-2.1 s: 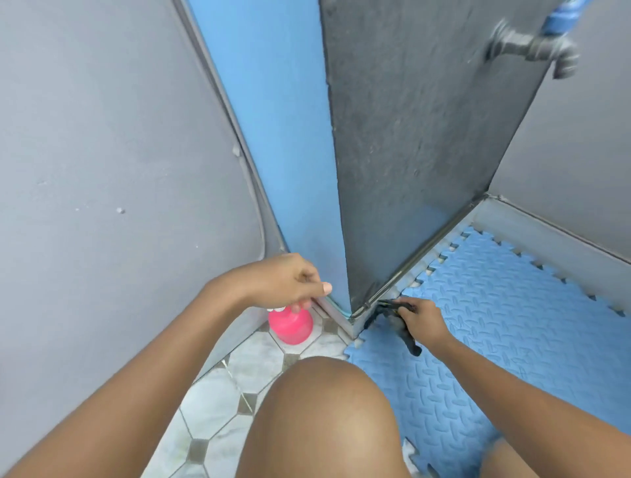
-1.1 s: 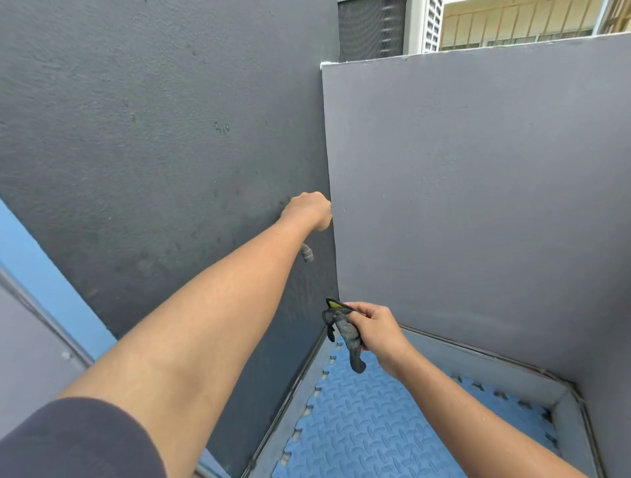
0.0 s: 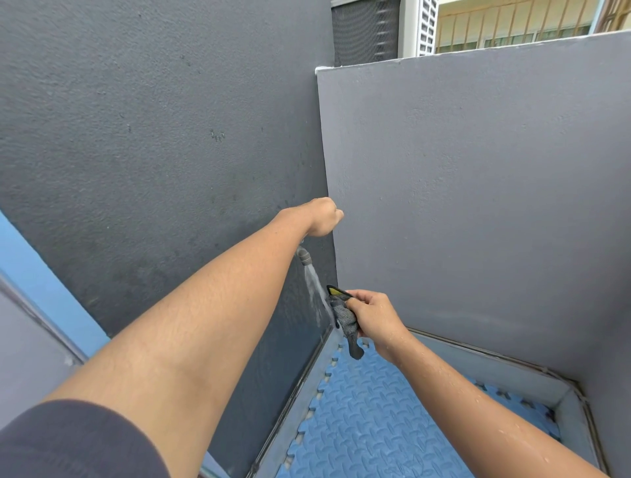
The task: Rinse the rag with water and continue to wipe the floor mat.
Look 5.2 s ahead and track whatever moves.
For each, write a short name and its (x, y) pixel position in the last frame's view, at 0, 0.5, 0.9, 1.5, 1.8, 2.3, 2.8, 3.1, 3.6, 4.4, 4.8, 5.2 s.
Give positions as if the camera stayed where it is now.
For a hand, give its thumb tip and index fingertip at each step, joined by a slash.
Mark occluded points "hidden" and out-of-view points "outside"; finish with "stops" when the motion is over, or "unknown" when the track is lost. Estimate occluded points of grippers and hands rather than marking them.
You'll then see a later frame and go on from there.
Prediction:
dark grey and yellow rag: (344, 318) (344, 317) (345, 315) (350, 345) (388, 395) (405, 434) (401, 440) outside (453, 423) outside outside (500, 477)
left hand: (332, 213)/(324, 222) (331, 213)/(324, 223) (320, 212)/(318, 230) (314, 210)/(311, 208) (407, 278)/(401, 273) outside outside/(285, 477) outside/(286, 470) outside/(286, 469) outside/(283, 468) outside/(317, 462) (335, 465)/(321, 441)
right hand: (349, 302)/(333, 300) (349, 300)/(335, 299) (352, 299)/(337, 297) (359, 333)/(348, 335) (395, 378)/(386, 380) (410, 425)/(403, 421) (402, 453)/(412, 429) outside/(353, 476) (458, 433)/(462, 411) outside/(469, 472) outside outside/(513, 466)

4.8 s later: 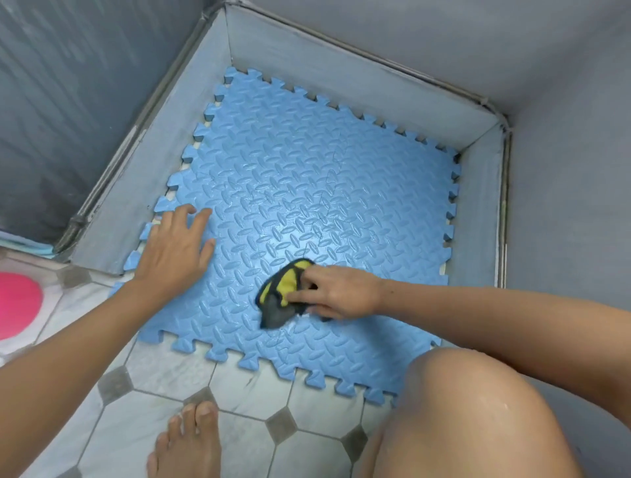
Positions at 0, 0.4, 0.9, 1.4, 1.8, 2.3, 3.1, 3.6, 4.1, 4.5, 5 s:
dark grey and yellow rag: (282, 293) (404, 209) (252, 127) (418, 146) (269, 96) (254, 248) (50, 300) outside outside outside outside
blue foam floor mat: (306, 227) (306, 227) (306, 227) (306, 227) (306, 227) (306, 227) (306, 227) (306, 227) (306, 227) (306, 227) (320, 207)
left hand: (205, 243)/(200, 215) (224, 216)/(205, 195) (221, 216)/(204, 191) (223, 214)/(205, 189) (201, 236)/(182, 215) (141, 300)/(129, 286) (106, 289)/(112, 307) unknown
right hand: (308, 307)/(289, 292) (418, 217)/(417, 200) (268, 154)/(267, 139) (426, 157)/(439, 149) (283, 120)/(289, 107) (302, 257)/(284, 245) (166, 308)/(153, 290) (128, 299)/(112, 289) (171, 288)/(159, 287) (180, 270)/(169, 270) (161, 132)/(166, 139)

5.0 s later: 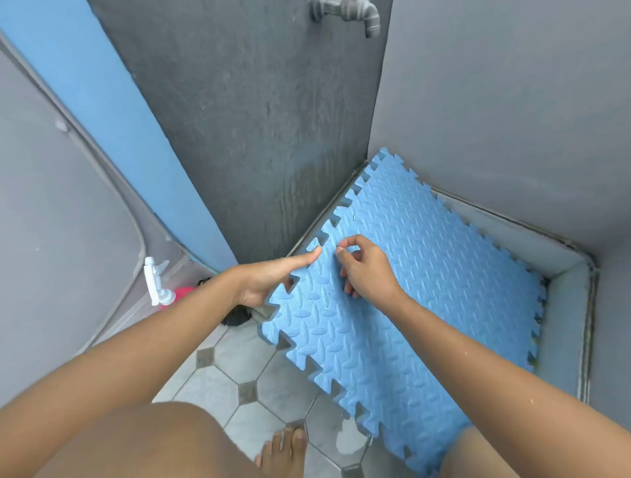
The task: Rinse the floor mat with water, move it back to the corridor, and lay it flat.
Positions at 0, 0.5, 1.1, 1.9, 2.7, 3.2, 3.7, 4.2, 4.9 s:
blue foam floor mat: (414, 301) (400, 292) (345, 235) (341, 243) (360, 240) (334, 233) (352, 229) (342, 230) (335, 232)
left hand: (322, 254)/(324, 273) (327, 217)/(327, 206) (286, 134)/(280, 133) (289, 126)/(275, 156) (283, 128)/(266, 163) (282, 120)/(269, 145) (280, 117)/(266, 144) (280, 117)/(263, 147) (281, 110)/(269, 138)
right hand: (341, 248)/(341, 251) (425, 73)/(415, 87) outside (413, 54)/(425, 49) (336, 180)/(360, 164) (372, 77)/(378, 68) (289, 165)/(311, 130) (381, 184)/(396, 176) (408, 121)/(417, 126)

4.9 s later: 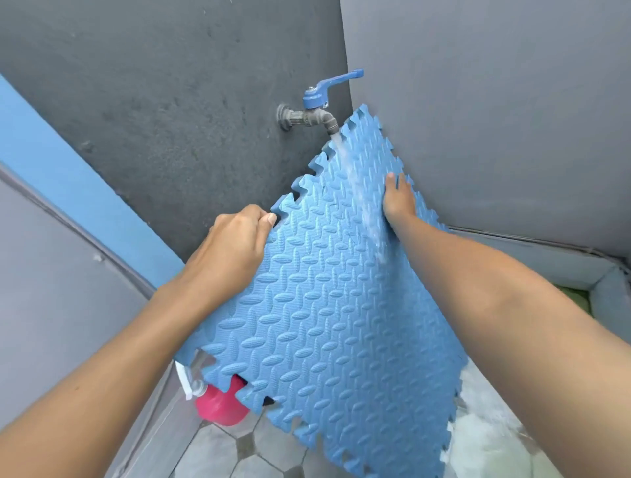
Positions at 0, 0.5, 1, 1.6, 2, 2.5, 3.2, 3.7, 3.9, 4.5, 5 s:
blue foam floor mat: (340, 301) (356, 288) (355, 306) (351, 302) (391, 253) (383, 263) hidden hidden hidden hidden hidden
left hand: (269, 210)/(265, 232) (268, 211)/(260, 236) (269, 213)/(262, 238) (315, 246)/(279, 239) (353, 250)/(323, 242) (243, 336)/(252, 268) unknown
right hand: (389, 178)/(399, 178) (333, 307)/(331, 285) (334, 65)/(346, 90) (330, 67)/(336, 91) (424, 135)/(376, 114) (510, 156)/(474, 152) unknown

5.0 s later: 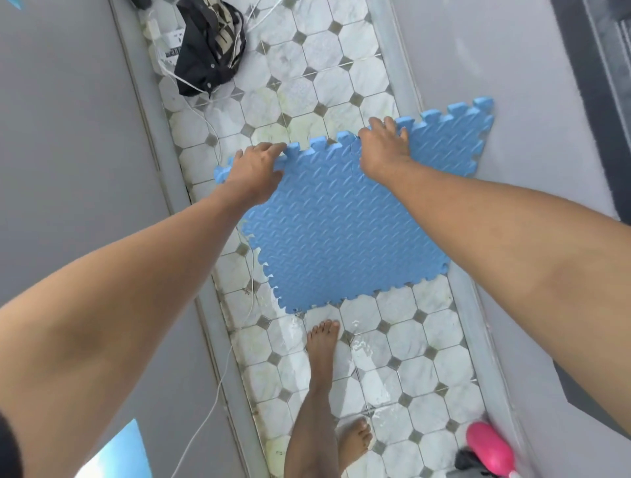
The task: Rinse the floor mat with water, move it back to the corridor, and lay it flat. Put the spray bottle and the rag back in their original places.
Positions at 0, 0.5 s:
blue foam floor mat: (350, 217) (379, 244)
left hand: (279, 173)/(280, 147) (395, 291)/(392, 265)
right hand: (371, 156)/(366, 138) (419, 310)/(420, 296)

